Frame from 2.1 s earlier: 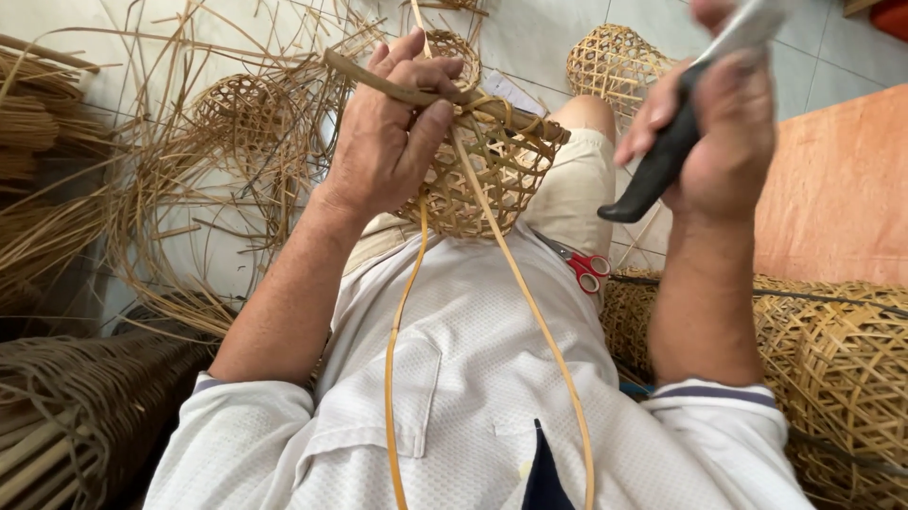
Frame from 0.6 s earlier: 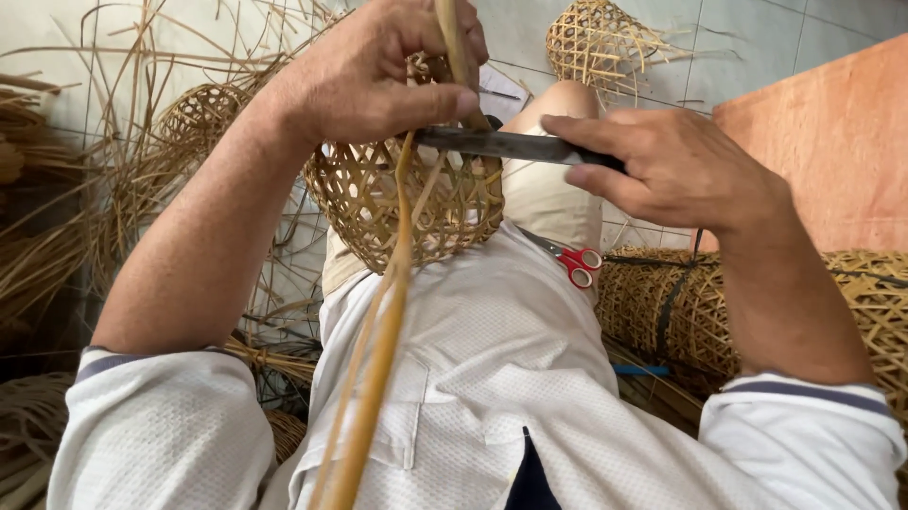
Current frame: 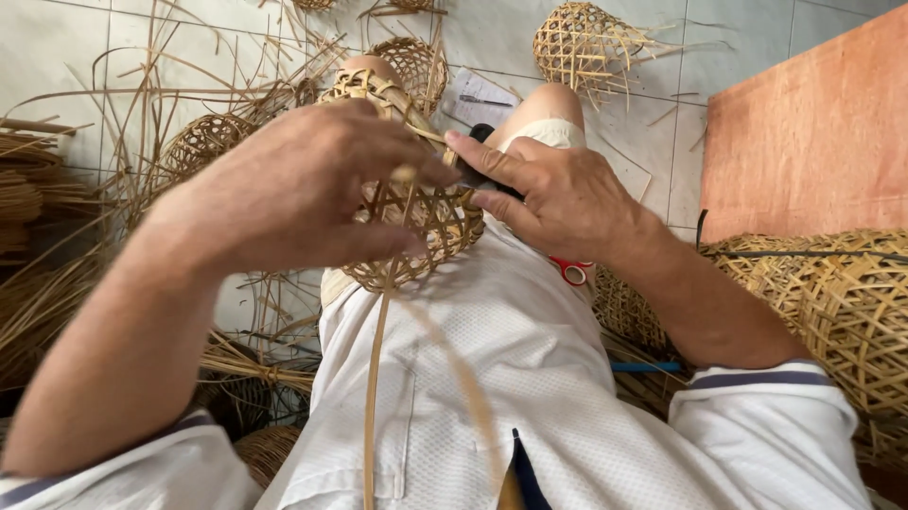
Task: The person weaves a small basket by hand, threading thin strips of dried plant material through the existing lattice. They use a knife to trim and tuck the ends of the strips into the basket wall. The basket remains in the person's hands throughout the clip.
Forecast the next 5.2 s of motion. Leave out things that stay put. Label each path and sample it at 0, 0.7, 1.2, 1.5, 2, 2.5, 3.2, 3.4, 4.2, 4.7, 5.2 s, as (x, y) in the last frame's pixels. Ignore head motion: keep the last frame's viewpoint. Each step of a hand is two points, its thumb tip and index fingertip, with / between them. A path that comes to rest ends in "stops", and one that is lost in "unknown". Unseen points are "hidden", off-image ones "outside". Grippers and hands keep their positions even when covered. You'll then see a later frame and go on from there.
small woven basket: (397, 191) (357, 162) (366, 136) (379, 165) (321, 130) (264, 105) (324, 162) (337, 159) (345, 148) (329, 154) (340, 164)
knife with black handle: (475, 170) (425, 157) (432, 145) (442, 151) (419, 128) (371, 107) (417, 179) (430, 208) (426, 207) (400, 207) (420, 225)
left hand: (420, 252)/(451, 180) (392, 183)/(366, 216) (415, 205)/(393, 208) (357, 152)/(386, 160) (394, 198)/(409, 114) (410, 208)/(362, 43) (414, 247)/(380, 157) (413, 289)/(386, 187) (396, 206)/(389, 230) (415, 250)/(347, 150) (403, 219)/(394, 234)
right hand: (478, 201)/(455, 136) (449, 198)/(431, 129) (448, 191)/(455, 128) (450, 186)/(449, 142) (429, 167)/(438, 132) (364, 124)/(379, 97) (419, 209)/(414, 156) (442, 240)/(427, 179) (441, 245)/(443, 150) (434, 246)/(411, 182) (436, 253)/(429, 167)

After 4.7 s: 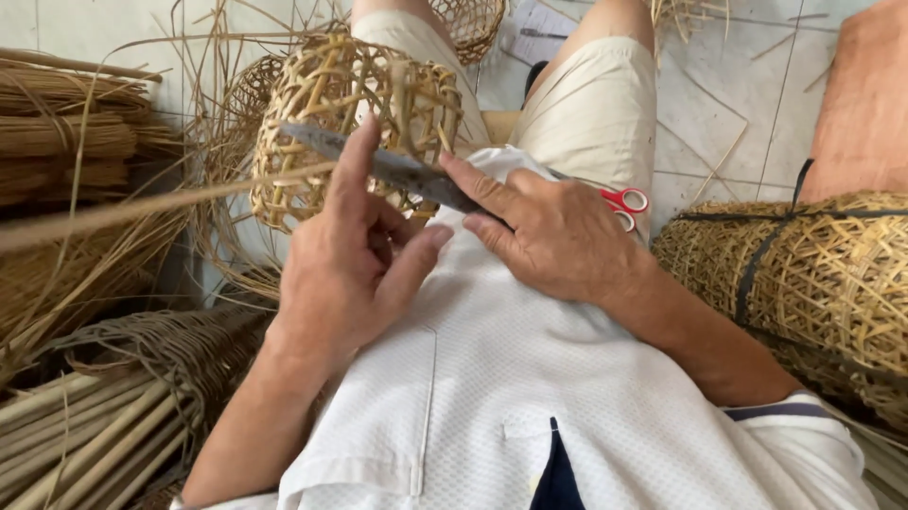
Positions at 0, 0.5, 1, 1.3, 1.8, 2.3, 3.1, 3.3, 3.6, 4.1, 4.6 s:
small woven basket: (355, 127) (366, 138) (369, 157) (366, 161) (338, 143) (317, 130) (325, 74) (320, 84) (305, 132) (332, 177) (330, 186)
knife with black handle: (433, 184) (455, 203) (490, 223) (487, 212) (448, 205) (412, 185) (392, 174) (407, 193) (425, 225) (426, 244) (434, 248)
left hand: (442, 234)/(368, 125) (427, 202)/(420, 216) (415, 240)/(430, 253) (428, 257)/(439, 261) (397, 197)/(362, 174) (371, 146)/(357, 114) (360, 95)/(319, 121) (381, 133)/(344, 142) (414, 185)/(394, 198) (394, 199)/(358, 225) (397, 235)/(365, 246)
right hand: (468, 227)/(445, 157) (472, 234)/(467, 140) (495, 246)/(506, 161) (501, 231)/(497, 172) (457, 221)/(410, 151) (406, 221)/(376, 127) (386, 201)/(396, 149) (395, 216)/(412, 172) (402, 249)/(397, 181) (412, 266)/(392, 190) (423, 272)/(389, 200)

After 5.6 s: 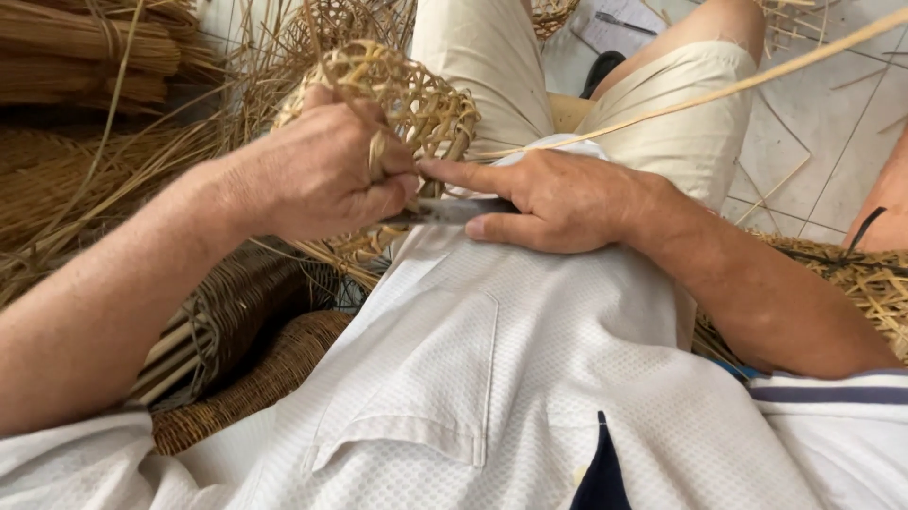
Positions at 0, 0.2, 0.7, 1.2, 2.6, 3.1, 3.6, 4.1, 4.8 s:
small woven basket: (380, 120) (385, 118) (389, 125) (365, 109) (386, 137) (353, 117) outside (607, 31) (576, 62)
knife with black handle: (475, 211) (461, 210) (472, 213) (466, 216) (479, 190) (514, 165) (322, 83) (560, 188) (572, 201)
left hand: (410, 188)/(389, 205) (419, 180)/(373, 199) (420, 198)/(403, 210) (435, 242)/(404, 249) (407, 231)/(418, 122) (330, 81)/(312, 9) (310, 21)/outside (227, 440)/(341, 403) (470, 96)/(454, 104)
right hand: (470, 229)/(418, 163) (451, 231)/(424, 147) (463, 233)/(423, 156) (460, 236)/(445, 159) (484, 213)/(462, 146) (530, 199)/(511, 187) (349, 156)/(382, 111) (596, 191)/(602, 177) (565, 193)/(531, 167)

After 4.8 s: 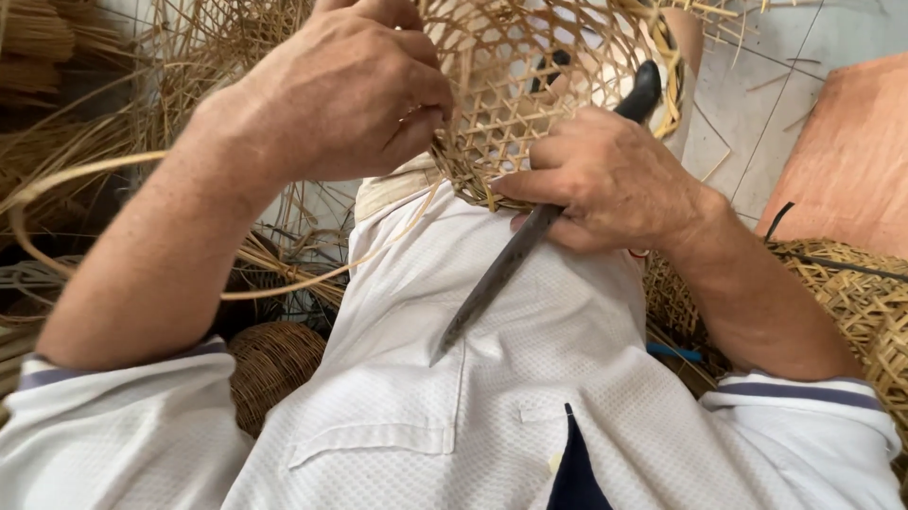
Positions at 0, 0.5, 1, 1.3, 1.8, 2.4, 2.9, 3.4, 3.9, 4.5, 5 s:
small woven basket: (546, 85) (477, 61) (429, 40) (413, 57) (436, 99) (414, 76) (402, 80) (390, 89) (400, 88) (442, 79) (440, 70)
knife with black handle: (542, 220) (481, 175) (670, 65) (509, 166) (501, 195) (497, 201) (494, 201) (491, 207) (495, 212) (606, 110) (662, 136)
left hand: (442, 119)/(423, 124) (422, 130)/(400, 134) (422, 136)/(406, 125) (441, 150)/(423, 145) (460, 111)/(461, 111) (470, 134)/(458, 125) (472, 154)/(465, 146) (454, 169)/(448, 162) (461, 176)/(454, 164) (475, 154)/(480, 147) (535, 81)/(505, 85)
right hand: (535, 211)/(501, 186) (432, 95)/(443, 71) outside/(646, 51) (523, 155)/(486, 116) (507, 166)/(476, 154) (510, 158)/(471, 158) (480, 162)/(463, 166) (474, 166)/(458, 169) (493, 168)/(476, 180) (559, 161)/(547, 117) (633, 164)/(628, 115)

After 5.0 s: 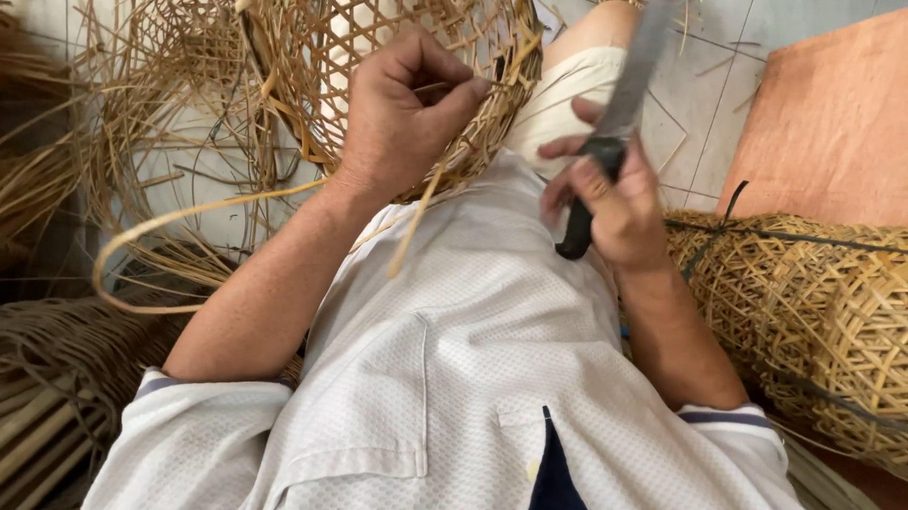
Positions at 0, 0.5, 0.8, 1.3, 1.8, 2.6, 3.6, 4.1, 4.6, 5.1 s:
small woven basket: (390, 78) (412, 73) (417, 70) (422, 80) (421, 82) (415, 85) outside (437, 3) (350, 110) (347, 77)
knife with black handle: (614, 127) (573, 161) (567, 173) (545, 155) (549, 177) (510, 144) (536, 107) (604, 41) (523, 47) (522, 51)
left hand: (486, 82)/(457, 89) (499, 97)/(480, 109) (503, 116)/(480, 119) (500, 126)/(475, 141) (494, 124)/(478, 140) (487, 132)/(467, 150) (463, 72)/(477, 85) (497, 75)/(490, 85) (485, 39)/(495, 52) (448, 72)/(436, 87)
right hand: (589, 157)/(581, 110) (595, 244)/(595, 160) (598, 249)/(585, 175) (572, 208)/(556, 140) (575, 228)/(559, 162) (533, 197)/(525, 133) (529, 202)/(560, 188) (540, 73)/(574, 9) (483, 79)/(494, 56) (479, 60)/(488, 46)

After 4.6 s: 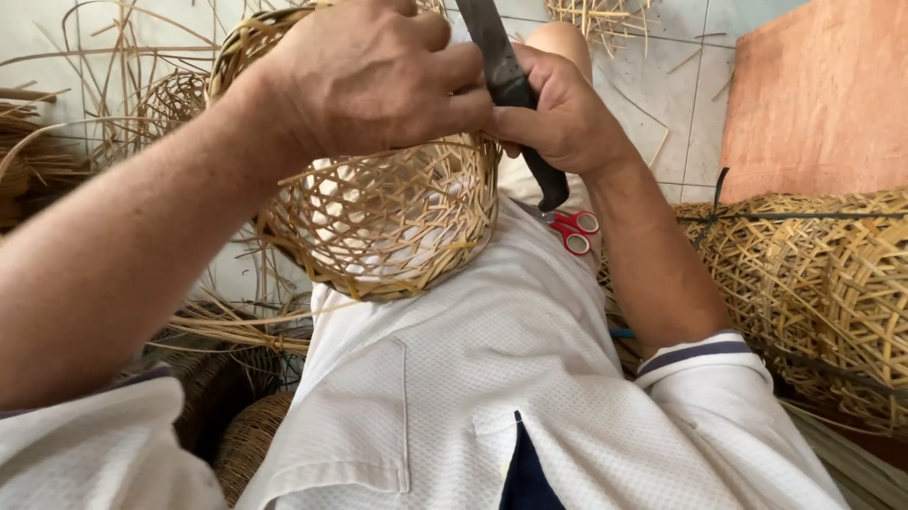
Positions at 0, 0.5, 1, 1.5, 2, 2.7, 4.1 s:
small woven basket: (362, 163) (355, 134) (357, 133) (378, 132) (375, 137) (375, 133) (380, 117)
knife with black handle: (508, 85) (507, 87) (567, 97) (566, 155) (595, 175) (519, 149) (524, 144)
left hand: (473, 84)/(483, 94) (444, 116)/(435, 131) (440, 121)/(433, 138) (464, 114)/(450, 126) (480, 131)/(452, 145) (475, 133)/(466, 152) (473, 139)/(451, 163)
right hand: (476, 118)/(483, 97) (471, 101)/(477, 88) (544, 117)/(549, 53) (608, 206)/(574, 126) (631, 206)/(580, 138) (527, 165)/(481, 105) (525, 168)/(475, 106)

